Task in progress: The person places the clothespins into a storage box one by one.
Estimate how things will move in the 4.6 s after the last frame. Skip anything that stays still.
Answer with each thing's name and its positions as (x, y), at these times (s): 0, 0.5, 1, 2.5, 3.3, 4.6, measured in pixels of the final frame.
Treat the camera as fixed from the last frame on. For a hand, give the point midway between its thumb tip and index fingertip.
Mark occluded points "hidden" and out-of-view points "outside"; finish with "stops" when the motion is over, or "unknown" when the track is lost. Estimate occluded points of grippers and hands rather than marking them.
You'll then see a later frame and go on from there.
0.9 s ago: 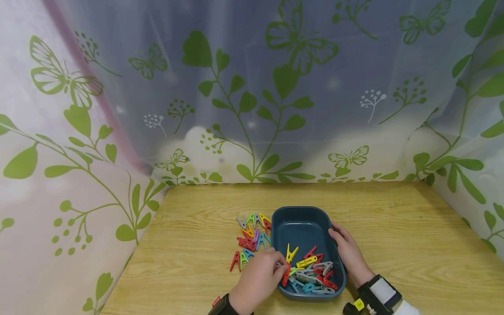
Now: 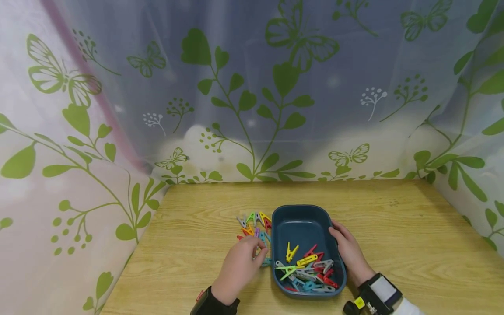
teal clothespin: (266, 262) (266, 262) (266, 261) (284, 256) stops
left hand: (266, 247) (261, 256) (260, 256) (275, 254) (268, 247) (250, 264)

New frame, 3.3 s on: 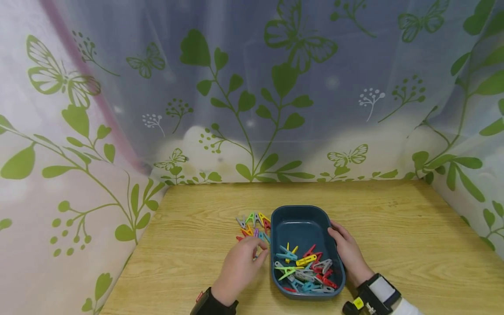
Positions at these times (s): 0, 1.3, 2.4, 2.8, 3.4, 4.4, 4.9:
light blue clothespin: hidden (255, 266) (257, 248) (276, 242) (291, 254) (290, 259) (290, 259)
left hand: (267, 247) (249, 265) (251, 246) (268, 241) (281, 253) (270, 246) (250, 246)

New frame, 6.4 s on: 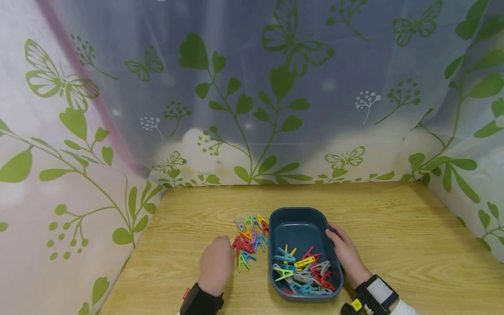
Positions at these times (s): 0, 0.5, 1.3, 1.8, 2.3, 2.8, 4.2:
red clothespin: (237, 245) (267, 245) (284, 258) stops
left hand: (233, 245) (261, 245) (277, 255) (279, 257) (270, 243) (247, 249) (234, 255)

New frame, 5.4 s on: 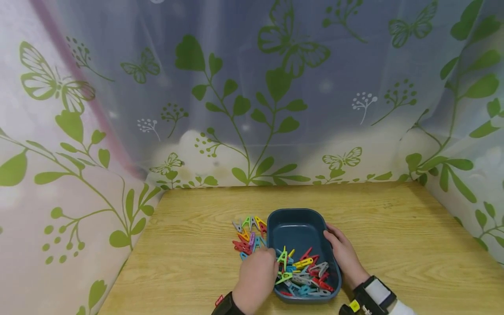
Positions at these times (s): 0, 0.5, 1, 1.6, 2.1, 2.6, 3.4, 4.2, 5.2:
light green clothespin: (283, 257) (285, 258) (287, 239) stops
red clothespin: (243, 248) (243, 248) (243, 248) (243, 248) (243, 247) (244, 244) (272, 245) (289, 261) (287, 258)
left hand: (275, 258) (279, 260) (258, 242) (236, 239) (239, 244) (240, 241) (267, 241) (282, 258) (247, 234)

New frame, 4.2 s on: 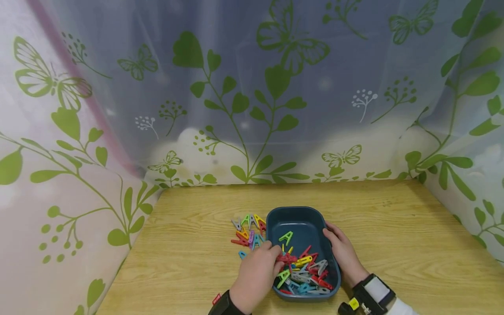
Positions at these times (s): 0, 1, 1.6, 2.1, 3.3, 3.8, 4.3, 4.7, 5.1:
red clothespin: (239, 241) (239, 241) (239, 241) (241, 241) (278, 247) (291, 262) (289, 254) (282, 239) (282, 239)
left hand: (281, 256) (246, 232) (236, 237) (236, 242) (273, 248) (284, 262) (283, 262) (260, 243) (243, 248)

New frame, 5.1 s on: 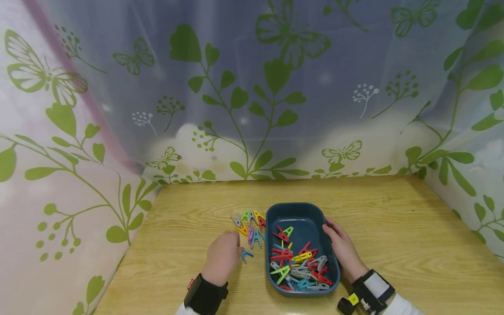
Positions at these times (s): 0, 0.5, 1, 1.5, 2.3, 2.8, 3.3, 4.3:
blue clothespin: (247, 255) (247, 253) (246, 252) (251, 236) (293, 253) (299, 261) stops
left hand: (242, 245) (246, 254) (239, 254) (245, 239) (285, 252) (288, 253) (267, 236) (250, 233)

